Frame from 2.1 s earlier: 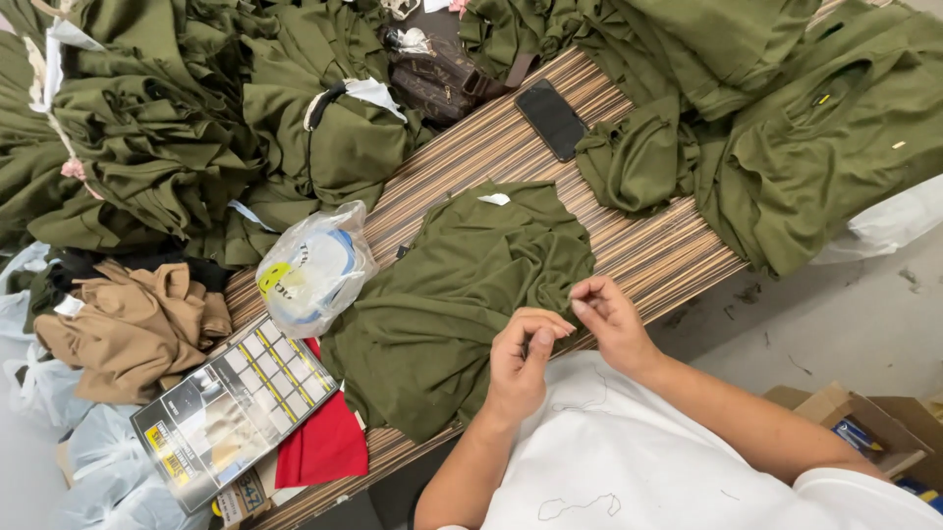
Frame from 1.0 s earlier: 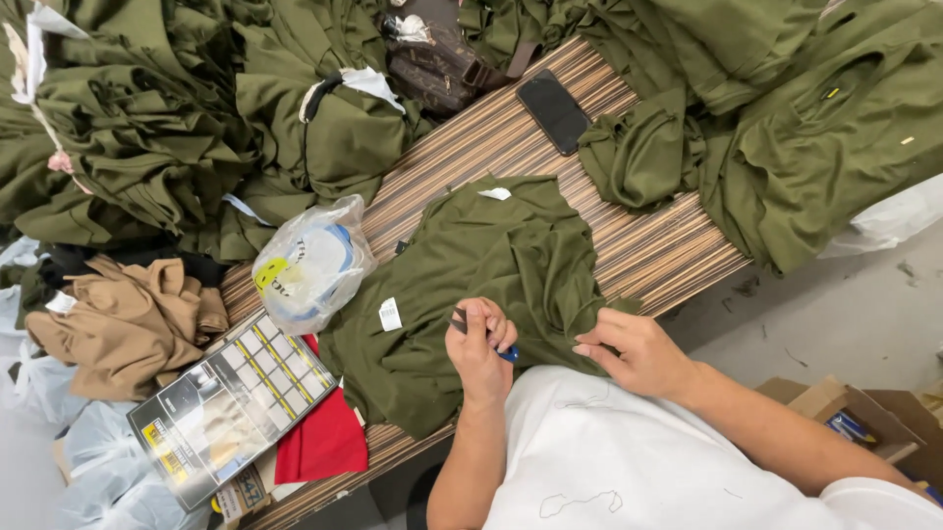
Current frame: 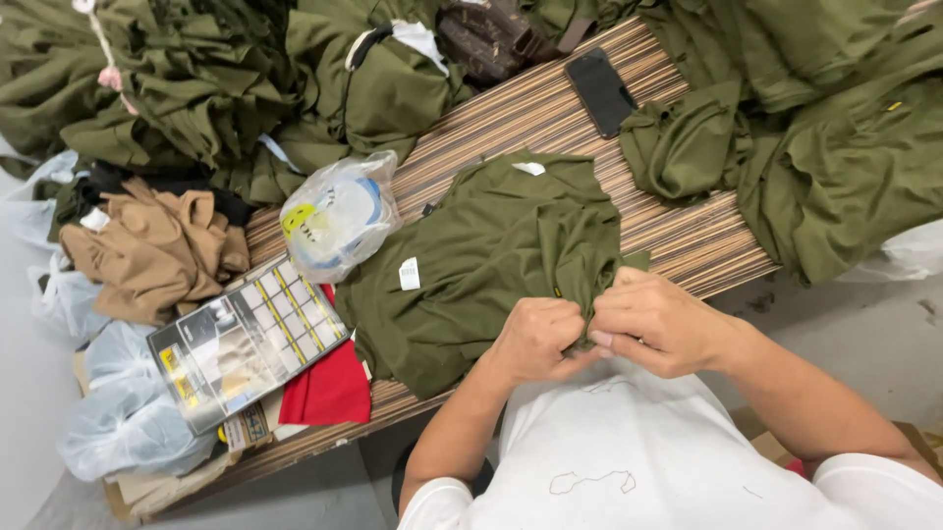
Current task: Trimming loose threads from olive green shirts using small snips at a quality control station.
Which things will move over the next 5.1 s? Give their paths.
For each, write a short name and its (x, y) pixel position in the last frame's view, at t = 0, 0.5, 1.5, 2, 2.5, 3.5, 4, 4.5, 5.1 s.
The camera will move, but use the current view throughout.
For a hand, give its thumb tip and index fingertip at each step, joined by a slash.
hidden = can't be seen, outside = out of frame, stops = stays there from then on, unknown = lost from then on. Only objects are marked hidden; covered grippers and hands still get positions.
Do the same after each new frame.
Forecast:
olive green shirt: (523, 272) (559, 256) (561, 259) (574, 239) (574, 238) (605, 231) (594, 236) stops
small blue thread snips: hidden hidden hidden hidden hidden (614, 299) (637, 294) (639, 313) hidden
left hand: (608, 351)/(558, 346) (555, 307)/(531, 340) (639, 250)/(612, 292) (656, 239)/(632, 280) (587, 243)/(601, 274) (579, 260)/(603, 287) (668, 288)/(643, 291) (646, 316)/(632, 320) (584, 271)/(581, 282)
right hand: (601, 335)/(597, 343) (641, 289)/(643, 301) (637, 277)/(633, 273) (651, 269)/(650, 268) (654, 259)/(657, 264) (651, 292)/(654, 301) (682, 275)/(681, 292) (685, 300)/(672, 284) (712, 189)/(706, 184)

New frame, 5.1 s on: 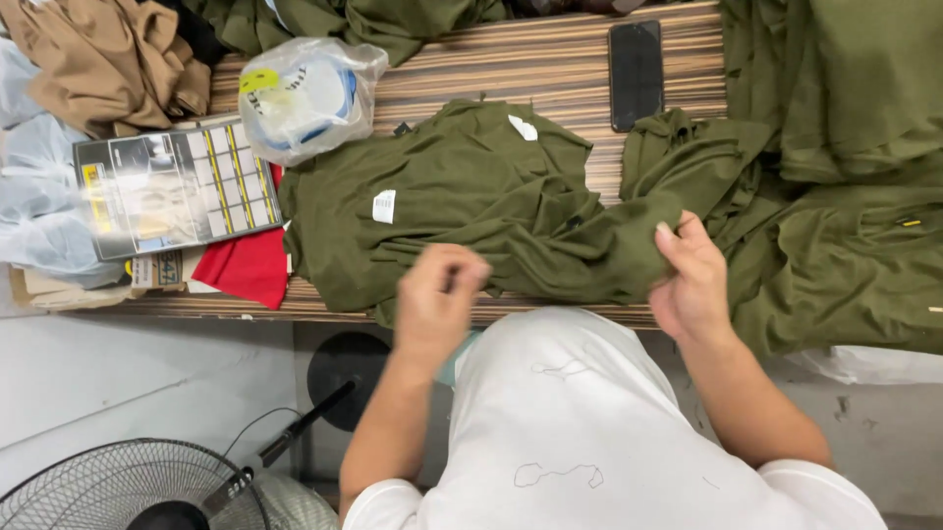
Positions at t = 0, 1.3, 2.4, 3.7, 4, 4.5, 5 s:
olive green shirt: (530, 236) (510, 241) (506, 239) (514, 240) (527, 242) (506, 251) (500, 261)
small blue thread snips: hidden (506, 323) (520, 277) (473, 251) (485, 254) (485, 299) (459, 328)
left hand: (485, 265)/(479, 274) (538, 319)/(537, 315) (531, 280)/(555, 252) (494, 238)/(498, 243) (508, 240)/(507, 249) (513, 277)/(514, 273) (494, 321)/(494, 315)
right hand: (665, 232)/(664, 223) (606, 248)/(593, 245) (573, 271)/(570, 247) (698, 338)/(701, 349) (684, 450)/(688, 425) (564, 270)/(564, 255) (617, 299)/(596, 307)

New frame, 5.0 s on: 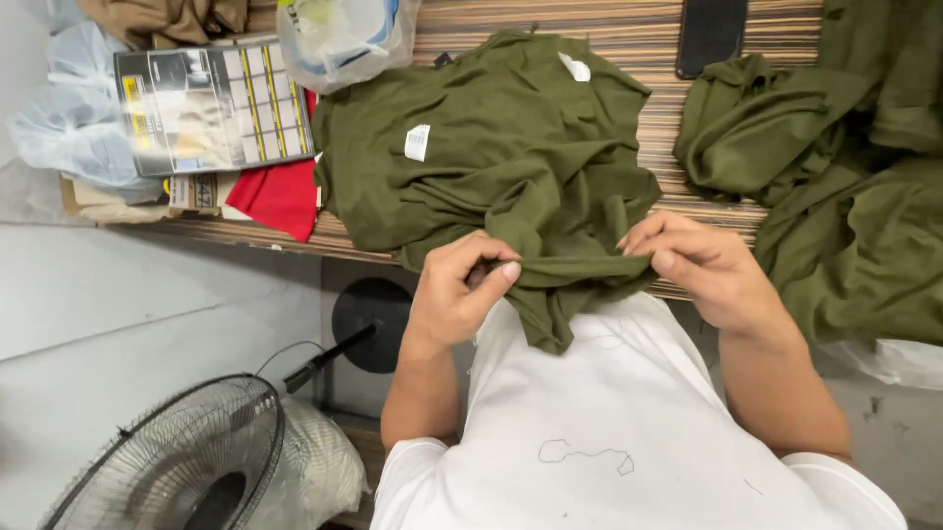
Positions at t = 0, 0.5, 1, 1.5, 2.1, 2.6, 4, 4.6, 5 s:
olive green shirt: (530, 206) (539, 193) (550, 186) (543, 190) stops
small blue thread snips: (480, 271) (498, 234) (513, 202) (583, 239) (587, 238) (585, 239) (580, 231) (581, 237) (580, 241)
left hand: (517, 267)/(518, 262) (546, 206)/(543, 164) (546, 204)/(541, 176) (591, 253)/(588, 208) (596, 246)/(585, 207) (597, 245)/(586, 208) (590, 236)/(578, 199) (598, 241)/(583, 201) (599, 241)/(585, 202)
right hand: (652, 258)/(628, 265) (620, 197)/(603, 216) (600, 215)/(608, 203) (614, 213)/(606, 193) (611, 225)/(599, 198) (609, 230)/(600, 202) (604, 226)/(601, 203) (602, 232)/(607, 208) (596, 233)/(602, 213)

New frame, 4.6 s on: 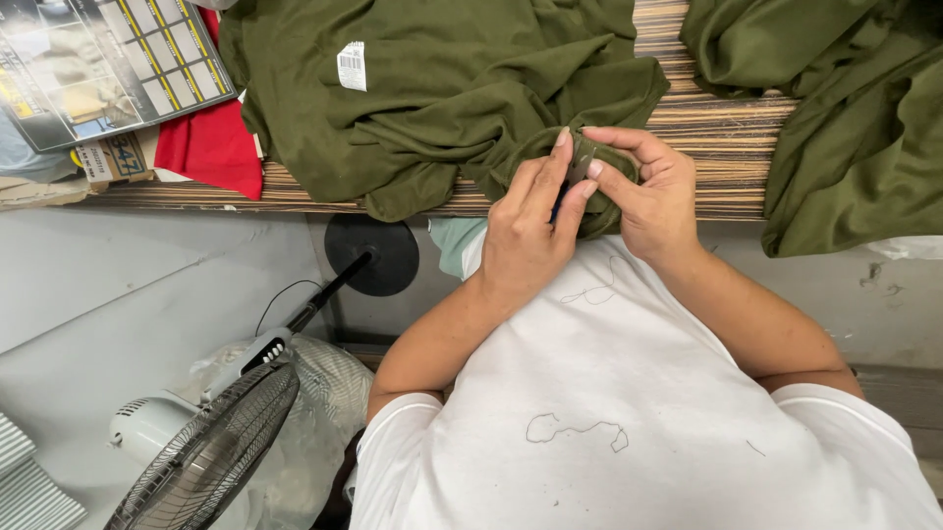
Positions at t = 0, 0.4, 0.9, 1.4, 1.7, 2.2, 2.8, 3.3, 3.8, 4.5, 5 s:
olive green shirt: (519, 118) (520, 122) (519, 121) (518, 117) (514, 115) (514, 120) (517, 131) (522, 126) (522, 128) (519, 125) (523, 137)
small blue thread snips: (567, 183) (566, 188) (558, 195) (543, 188) (542, 192) (546, 184) (498, 139) (551, 166) (542, 175) (479, 207) (514, 224)
left hand: (589, 184)/(566, 134) (589, 184)/(570, 135) (582, 185)/(568, 139) (566, 184)/(557, 138) (563, 190)/(555, 145) (561, 177)/(561, 141) (493, 147)/(506, 112) (568, 157)/(566, 149) (562, 168)/(556, 175) (517, 207)/(519, 227) (551, 214)/(556, 229)
right hand: (595, 162)/(599, 129) (587, 164)/(593, 138) (576, 167)/(580, 152) (584, 177)/(573, 161) (577, 169)/(572, 164) (595, 153)/(598, 150) (604, 131)/(601, 131) (591, 150)/(592, 149) (578, 180)/(575, 175) (620, 172)/(607, 154) (629, 228)/(609, 219)

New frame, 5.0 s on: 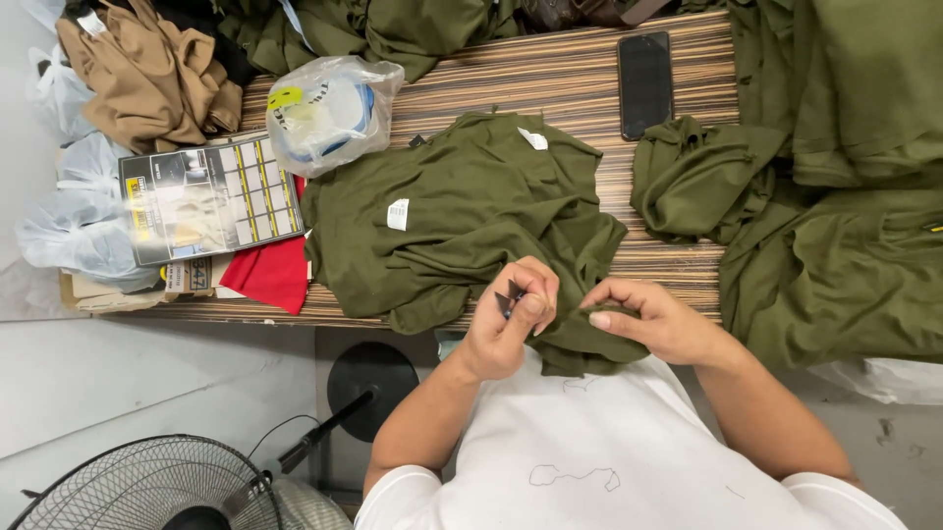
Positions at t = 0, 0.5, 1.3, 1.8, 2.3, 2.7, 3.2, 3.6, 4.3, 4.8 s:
olive green shirt: (516, 250) (508, 245) (515, 244) (513, 245) (517, 250) (536, 249) (529, 247) (526, 244) stops
small blue thread snips: (510, 302) (528, 314) (553, 330) (546, 328) (520, 341) (532, 312) (549, 273) (565, 280) (555, 297) (527, 296)
left hand: (535, 293)/(540, 308) (545, 298)/(546, 311) (529, 342)/(532, 334) (520, 331)/(524, 326) (510, 329)/(525, 327) (498, 262)/(507, 255) (585, 271)/(584, 248) (595, 267)/(596, 250) (563, 284)/(558, 297) (553, 279)/(555, 306)
right hand: (598, 320)/(583, 315) (572, 311)/(579, 315) (576, 322)/(585, 324) (578, 318)/(586, 329) (595, 314)/(595, 321) (628, 238)/(620, 245) (612, 278)/(609, 261) (608, 275)/(599, 260) (570, 297)/(562, 282) (570, 287)/(558, 280)

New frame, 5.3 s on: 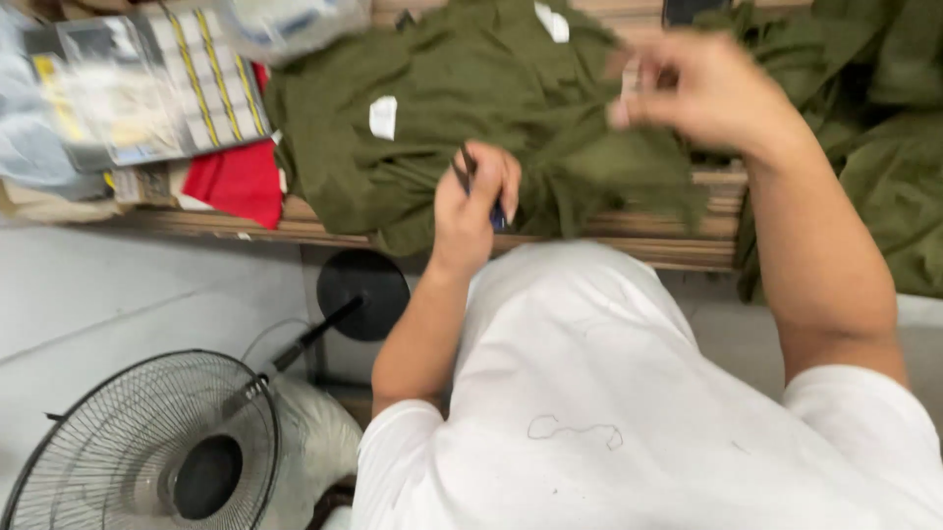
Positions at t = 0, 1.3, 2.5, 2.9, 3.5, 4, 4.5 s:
olive green shirt: (567, 155) (542, 155) (531, 176) (534, 173) stops
small blue thread snips: (480, 188) (404, 164) (485, 222) (473, 181) (506, 181) (508, 182) (569, 196)
left hand: (488, 157)/(496, 186) (404, 123)/(428, 151) (499, 210)/(506, 202) (502, 178)/(507, 184) (535, 181)/(526, 178) (536, 178)/(528, 188) (573, 211)/(566, 173)
right hand: (613, 122)/(640, 95) (581, 178)/(590, 178) (597, 167)/(585, 149) (615, 160)/(594, 163) (620, 147)/(590, 155) (591, 172)/(617, 167) (596, 175)/(603, 149)

